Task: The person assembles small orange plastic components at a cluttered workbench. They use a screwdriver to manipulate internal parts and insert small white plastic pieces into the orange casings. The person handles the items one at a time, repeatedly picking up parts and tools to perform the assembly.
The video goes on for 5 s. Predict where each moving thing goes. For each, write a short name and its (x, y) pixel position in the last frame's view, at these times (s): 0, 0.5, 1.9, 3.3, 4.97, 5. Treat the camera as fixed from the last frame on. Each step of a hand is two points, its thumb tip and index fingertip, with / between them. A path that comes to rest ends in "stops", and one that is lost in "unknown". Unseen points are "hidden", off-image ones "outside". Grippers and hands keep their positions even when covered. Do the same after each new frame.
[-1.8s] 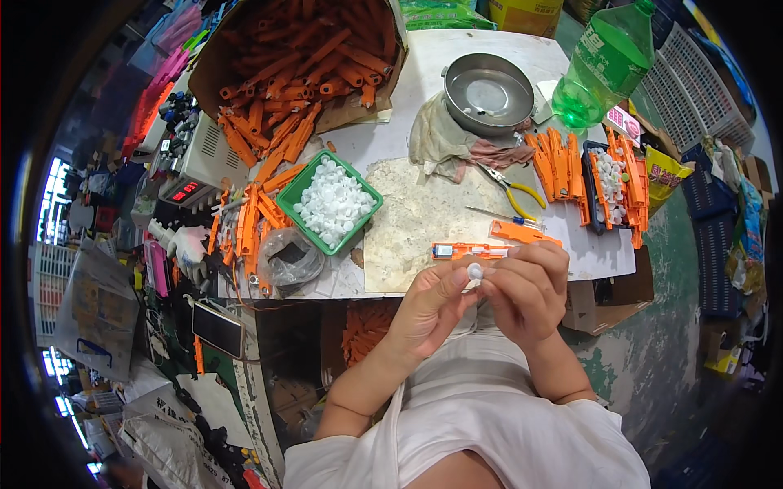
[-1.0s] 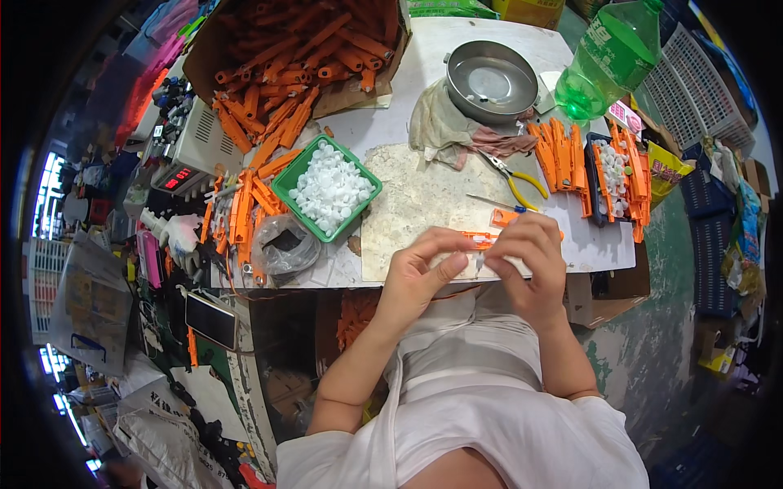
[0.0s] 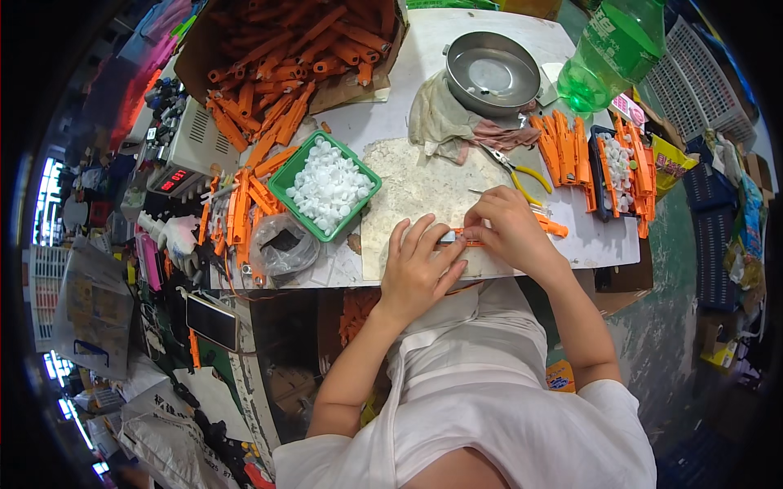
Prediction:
orange plastic casing: (465, 237) (469, 238) (481, 237) (478, 239) (398, 140) (385, 138)
orange casing cover half: (544, 224) (544, 224) (523, 219) (479, 235) hidden hidden
left hand: (462, 265)/(462, 242) (459, 262)/(460, 243) (456, 260)/(448, 222) (446, 246)/(455, 228) (610, 378)/(627, 265) (639, 384)/(651, 275)
right hand: (470, 233)/(474, 225) (472, 233)/(472, 227) (537, 234)/(532, 211) (513, 250)/(528, 232) (359, 199)/(364, 188) (351, 202)/(354, 191)

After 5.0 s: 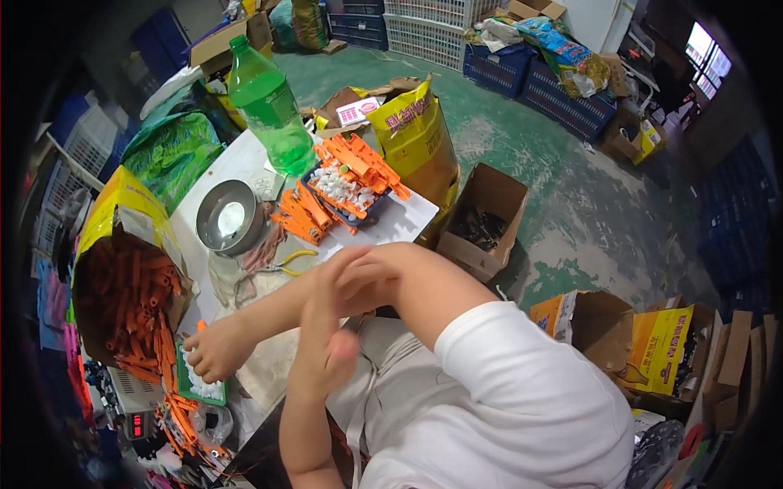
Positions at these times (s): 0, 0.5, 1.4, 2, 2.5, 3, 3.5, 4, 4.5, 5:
orange plastic casing: (202, 326) (200, 343) (230, 298) (307, 351) (296, 370) (275, 370) (282, 371) (277, 375) (269, 364) (268, 347)
red and yellow cable with plug: (343, 370) (343, 370) (343, 370) hidden hidden hidden hidden (425, 355) (368, 380) (372, 378)
left hand: (348, 357)/(350, 251) (475, 315)/(506, 261) (425, 298)/(462, 285) (330, 367)/(307, 352) (300, 392)/(318, 370) (276, 389)/(296, 368) (283, 387)/(303, 367) (283, 382)/(295, 364) (284, 362)/(283, 351) (279, 349)/(276, 341)
right hand: (220, 376)/(215, 369) (218, 404)/(211, 400) (246, 307)/(236, 296) (296, 331)/(297, 338) (315, 312)/(309, 321) (386, 291)/(385, 289) (367, 269)/(367, 274) (414, 296)/(417, 300) (315, 383)/(307, 351) (304, 359)/(306, 344)

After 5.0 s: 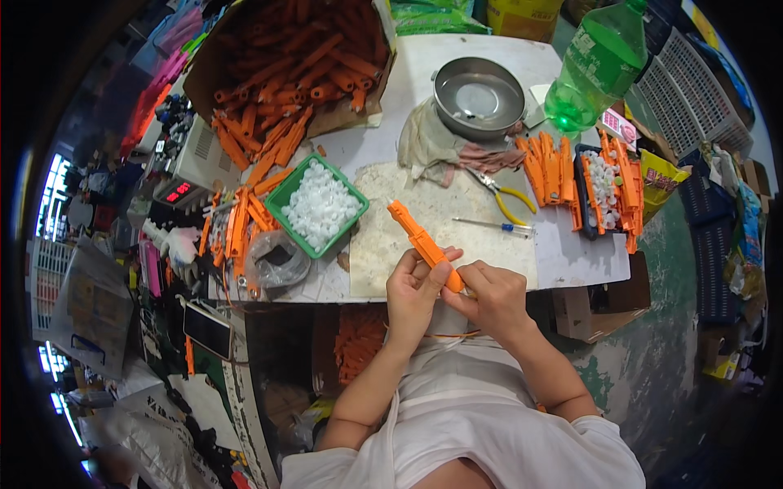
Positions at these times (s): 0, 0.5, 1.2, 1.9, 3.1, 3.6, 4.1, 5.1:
orange plastic casing: (426, 246) (501, 149) (500, 153) (496, 149) hidden hidden hidden hidden
red and yellow cable with plug: (453, 336) (490, 299) (493, 297) (488, 293) (446, 357) (452, 353) (464, 306) (451, 313)
orange plastic casing: hidden hidden hidden hidden hidden (317, 132) (429, 174) (436, 206)
left hand: (442, 262)/(437, 246) (435, 250)/(420, 226) (436, 251)/(435, 236) (436, 250)/(437, 237) (299, 131)/(297, 131) (314, 146)/(308, 135) (441, 197)/(430, 151) (459, 223)/(441, 189)
right hand: (446, 286)/(464, 278) (498, 180)/(516, 188) (497, 183)/(515, 191) (493, 179)/(509, 184) (487, 299)/(491, 313) (486, 301)/(489, 314) (460, 225)/(495, 209) (448, 250)/(471, 249)

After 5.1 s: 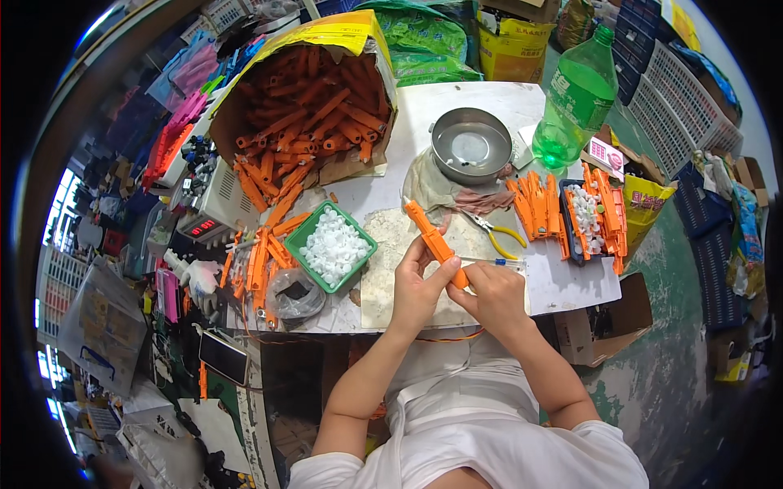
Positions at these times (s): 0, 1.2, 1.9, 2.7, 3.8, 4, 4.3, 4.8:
orange plastic casing: (437, 246) (430, 302) (438, 308) (436, 320) (433, 307) stops
screwdriver with blue and clear handle: (492, 260) (492, 260) (476, 280) (477, 300) (481, 334) (480, 333) (478, 332) hidden
left hand: (456, 259)/(441, 230) (442, 319)/(434, 288) (449, 325)/(441, 290) (444, 343)/(439, 299) (436, 322)/(433, 283) (433, 319)/(434, 283) (433, 320)/(437, 285) (431, 318)/(437, 289)
right hand: (448, 284)/(469, 282) (495, 243)/(505, 235) (492, 287)/(491, 283) (493, 313)/(487, 300) (493, 336)/(486, 331) (492, 336)/(484, 336) (491, 333)/(483, 341) (507, 317)/(499, 297)

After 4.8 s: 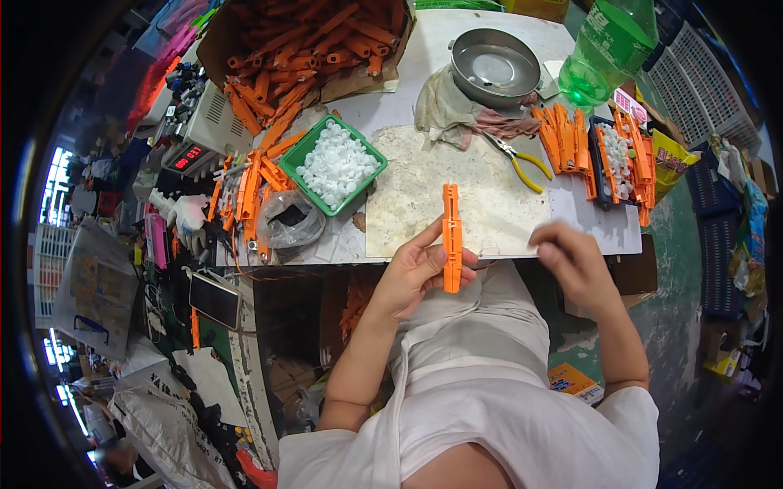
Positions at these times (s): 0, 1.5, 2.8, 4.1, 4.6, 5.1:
orange plastic casing: (451, 238) (428, 206) (427, 218) (432, 230) (437, 235) (429, 213)
screwdriver with blue and clear handle: hidden (488, 206) (483, 229) (476, 239) stops
left hand: (446, 248)/(452, 217) (423, 220)/(423, 194) (414, 231)/(420, 208) (442, 239)/(434, 202) (449, 241)/(442, 207) (436, 213)/(436, 194)
right hand: (532, 253)/(525, 229) (504, 223)/(499, 205) (496, 246)/(489, 225) (497, 248)/(488, 244) stops

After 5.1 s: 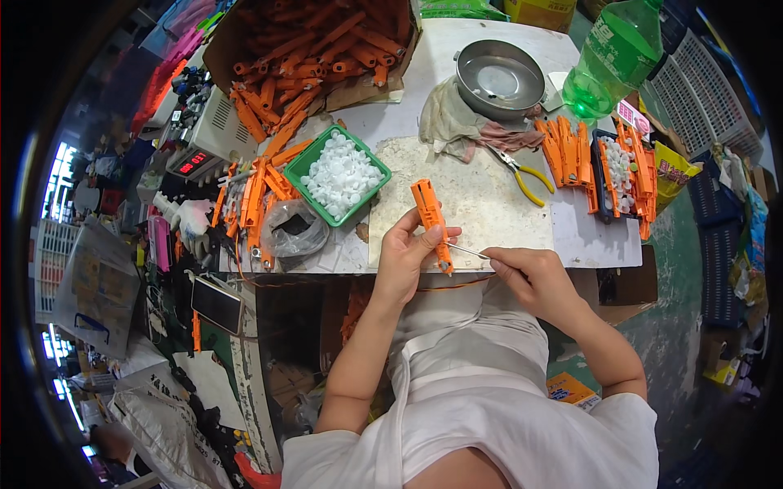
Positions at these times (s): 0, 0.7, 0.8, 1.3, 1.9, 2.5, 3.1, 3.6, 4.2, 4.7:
orange plastic casing: (433, 225) (433, 219) (433, 219) (437, 221) (428, 216) (440, 221) (435, 222) (442, 221) (427, 214) (448, 235)
screwdriver with blue and clear handle: (480, 254) (485, 258) (485, 257) (483, 259) (504, 250) (490, 251) (485, 255) (489, 256) (489, 200) (497, 207)
left hand: (440, 225)/(440, 206) (441, 222)/(438, 201) (441, 222)/(440, 201) (447, 225)/(442, 205) (442, 221)/(433, 199) (450, 225)/(444, 202) (444, 222)/(438, 202) (451, 225)/(448, 204) (424, 216)/(423, 195) (403, 244)/(384, 210)
right hand: (497, 265)/(487, 255) (501, 266)/(491, 255) (500, 265)/(490, 256) (511, 279)/(491, 258) (523, 261)/(516, 251) (505, 263)/(498, 255) (507, 277)/(496, 258) (510, 270)/(501, 264) (494, 222)/(497, 203) (466, 247)/(465, 222)

